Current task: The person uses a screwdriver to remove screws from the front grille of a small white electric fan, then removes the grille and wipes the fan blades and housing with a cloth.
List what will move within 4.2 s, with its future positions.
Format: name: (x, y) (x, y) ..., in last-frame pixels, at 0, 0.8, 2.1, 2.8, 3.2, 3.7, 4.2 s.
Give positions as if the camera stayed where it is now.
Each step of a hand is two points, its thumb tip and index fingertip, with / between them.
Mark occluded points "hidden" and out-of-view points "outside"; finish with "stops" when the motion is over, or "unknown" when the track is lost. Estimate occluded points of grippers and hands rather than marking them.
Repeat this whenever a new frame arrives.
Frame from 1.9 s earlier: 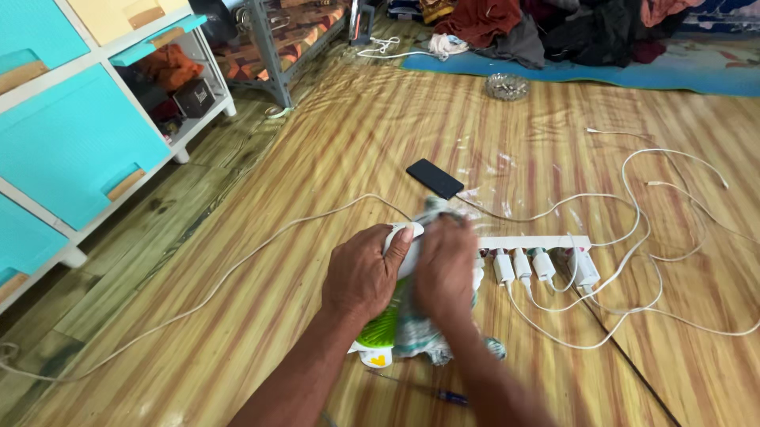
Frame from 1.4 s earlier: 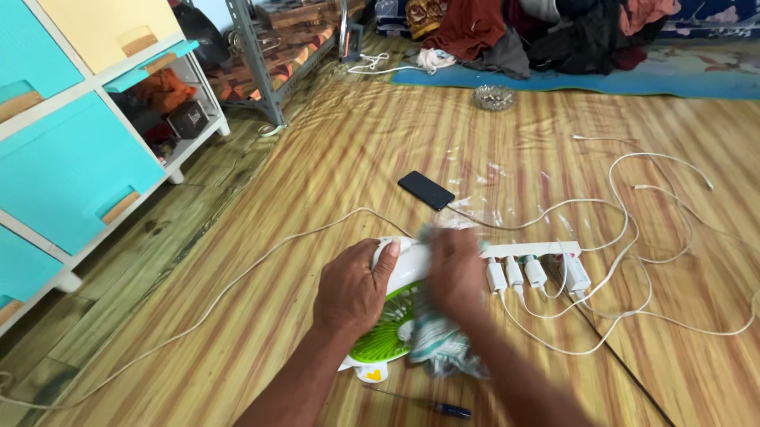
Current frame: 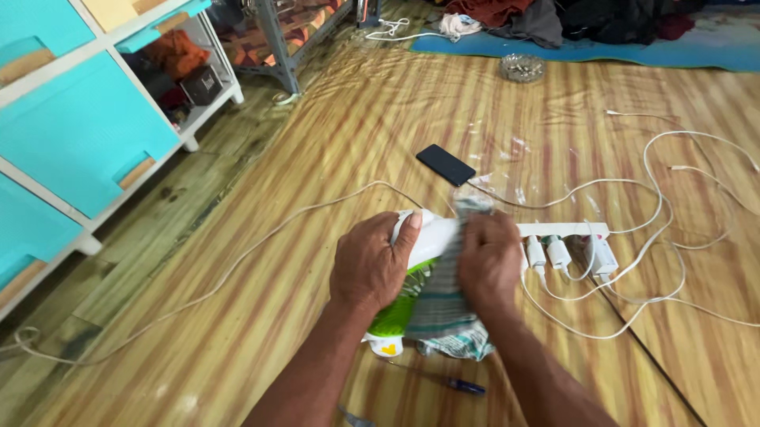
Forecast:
small white fan with green grille: (413, 282) (407, 285) (430, 271) (441, 258) (433, 266) (423, 266) (409, 268)
grey and teal checked cloth: (446, 294) (429, 298) (463, 303) (408, 301) (387, 339) (374, 341) (443, 305)
left hand: (418, 218)/(407, 234) (423, 219)/(407, 238) (436, 232)/(407, 219) (418, 218)/(413, 222) (404, 211)/(408, 234) (379, 207)/(406, 228) (398, 306)/(336, 256)
right hand: (468, 230)/(467, 236) (451, 234)/(466, 232) (491, 241)/(490, 238) (433, 272)/(433, 257) (407, 289)/(397, 272) (392, 324)/(373, 305) (486, 262)/(483, 246)

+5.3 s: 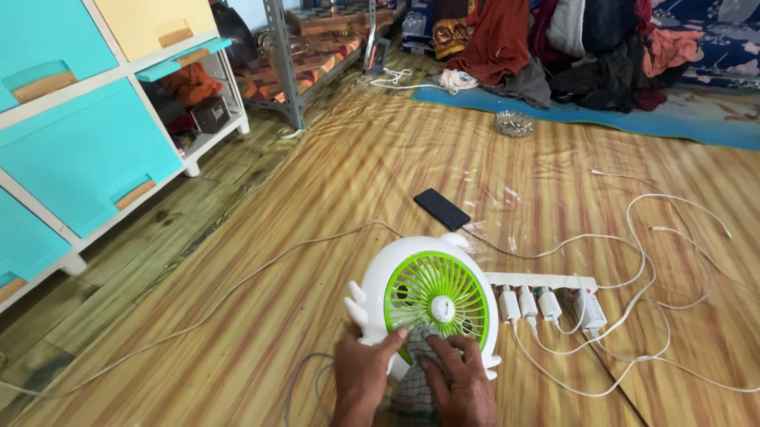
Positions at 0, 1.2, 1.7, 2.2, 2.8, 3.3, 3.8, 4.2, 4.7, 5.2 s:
small white fan with green grille: (427, 308) (448, 332) (437, 328) (444, 321) (419, 312) (426, 298) (442, 328) (454, 297) (447, 298) (457, 308)
grey and teal checked cloth: (416, 377) (425, 330) (445, 317) (447, 321) (442, 334) (450, 303) (467, 334) (484, 318) (475, 341) (491, 356)
left hand: (407, 328)/(374, 309) (412, 339)/(391, 318) (418, 331)/(394, 306) (428, 318)/(406, 299) (414, 297)/(409, 268) (423, 297)/(407, 254) (445, 307)/(431, 262) (449, 310)/(448, 255) (458, 318)/(453, 274) (461, 330)/(455, 297)
right hand: (426, 357)/(435, 333) (425, 243)/(432, 248) (439, 224)/(440, 232) (433, 273)/(407, 262) (430, 275)/(420, 249) (455, 223)/(465, 207) (474, 229)/(472, 227) (509, 245)/(518, 242) (489, 277)/(494, 267) (490, 284)/(487, 272)

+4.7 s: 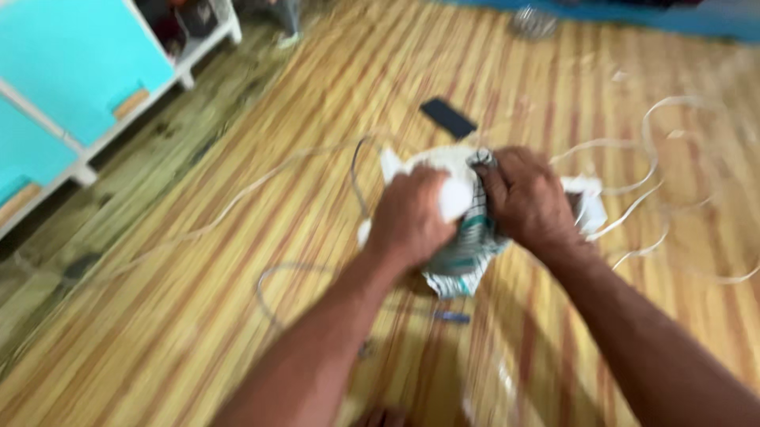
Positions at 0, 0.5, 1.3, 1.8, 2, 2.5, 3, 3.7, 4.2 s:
grey and teal checked cloth: (468, 240) (480, 248) (461, 248) (465, 261) (449, 231) (430, 251) (435, 243) (443, 250) (448, 246)
left hand: (452, 219)/(449, 176) (454, 228)/(450, 197) (448, 225)/(429, 182) (449, 219)/(423, 174) (456, 215)/(419, 181) (450, 205)/(421, 181) (445, 206)/(414, 182) (431, 205)/(402, 183) (426, 201)/(399, 181)
right hand: (486, 178)/(492, 168) (485, 180)/(483, 169) (491, 231)/(502, 206) (492, 236)/(497, 221) (468, 202)/(479, 190) (466, 199)/(474, 188) (463, 206)/(465, 211) (478, 190)/(481, 192) (477, 185)/(479, 190)

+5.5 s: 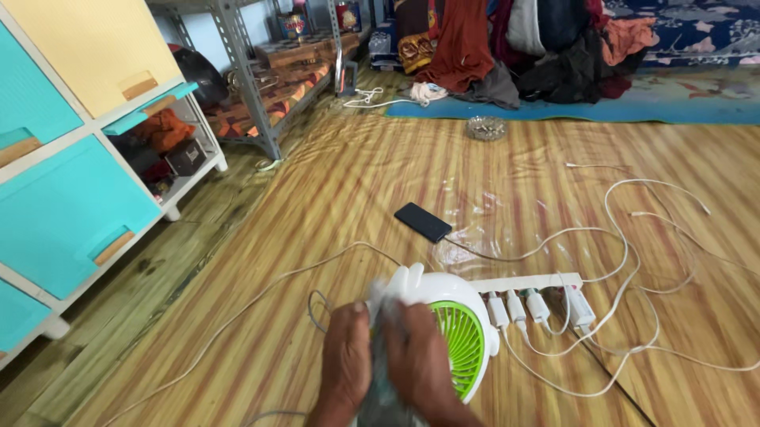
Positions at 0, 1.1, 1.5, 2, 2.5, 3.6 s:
small white fan with green grille: (430, 334) (419, 329) (433, 331) (428, 329) (430, 327) (413, 330)
grey and teal checked cloth: (382, 362) (447, 377) (421, 382) (409, 390) (410, 386) (433, 396)
left hand: (358, 307)/(368, 315) (416, 337)/(384, 309) (404, 341)/(383, 311) (398, 343)/(379, 309) (396, 341)/(376, 309) (393, 360)/(370, 346)
right hand: (391, 315)/(397, 298) (465, 328)/(442, 325) (398, 301)/(407, 291) (402, 308)/(411, 306) (406, 318)/(419, 323) (452, 352)/(446, 346)

